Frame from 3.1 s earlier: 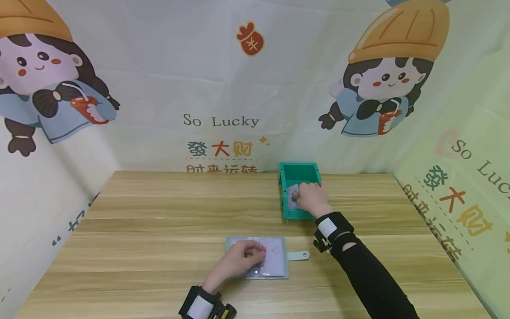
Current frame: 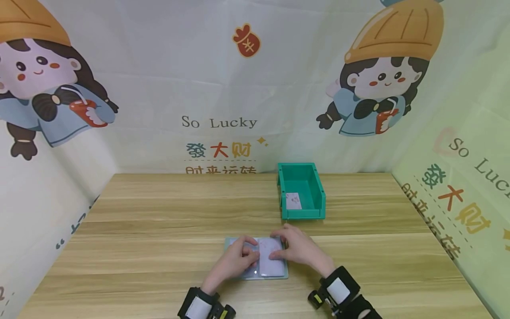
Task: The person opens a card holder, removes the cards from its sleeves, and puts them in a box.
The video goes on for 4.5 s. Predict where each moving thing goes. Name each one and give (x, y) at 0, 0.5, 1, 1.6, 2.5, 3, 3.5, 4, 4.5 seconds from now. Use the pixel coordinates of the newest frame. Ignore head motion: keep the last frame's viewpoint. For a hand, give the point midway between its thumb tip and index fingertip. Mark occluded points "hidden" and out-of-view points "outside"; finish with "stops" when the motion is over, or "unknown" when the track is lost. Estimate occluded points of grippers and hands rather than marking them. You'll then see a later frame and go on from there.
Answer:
left hand: (253, 242) (253, 242) (254, 238) (245, 239) (241, 241) (247, 243) (251, 244) stops

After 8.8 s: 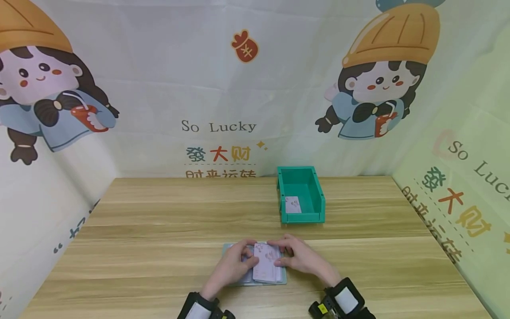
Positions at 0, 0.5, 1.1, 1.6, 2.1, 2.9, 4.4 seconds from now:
pale pink patterned card: (265, 262) (262, 262) (256, 262) (246, 258) (253, 250) (264, 253) (293, 202)
left hand: (252, 245) (250, 243) (247, 245) (237, 243) (241, 235) (249, 237) (253, 246)

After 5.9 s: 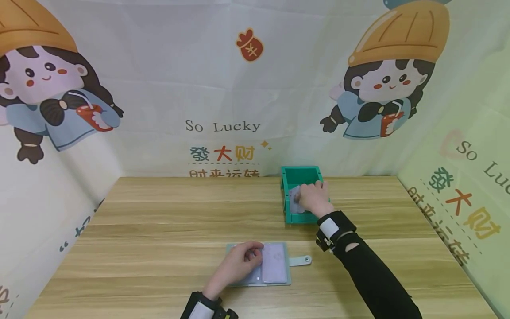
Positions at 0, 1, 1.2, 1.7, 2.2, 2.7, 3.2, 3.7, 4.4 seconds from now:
right hand: (289, 195) (293, 198) (294, 198) (288, 190) (274, 219) (269, 240) stops

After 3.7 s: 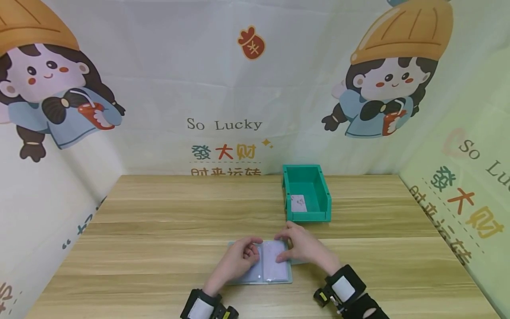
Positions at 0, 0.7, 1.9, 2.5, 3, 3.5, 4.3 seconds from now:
left hand: (254, 244) (253, 237) (240, 241) (241, 239) (251, 242) stops

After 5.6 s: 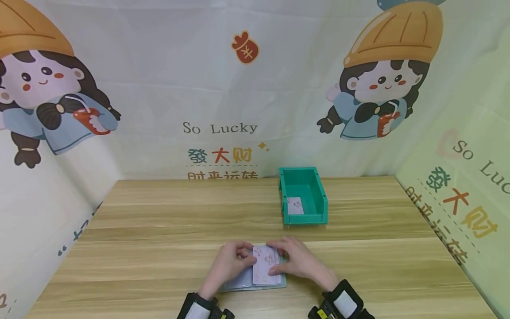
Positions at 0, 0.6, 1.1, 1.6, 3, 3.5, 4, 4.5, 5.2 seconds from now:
pale pink patterned card: (265, 265) (264, 265) (263, 265) (262, 265) (253, 265) (246, 263) (246, 260) (256, 260) (266, 259)
left hand: (250, 248) (249, 248) (250, 247) (249, 248) (244, 245) (238, 244) (237, 242) (244, 241) (250, 242)

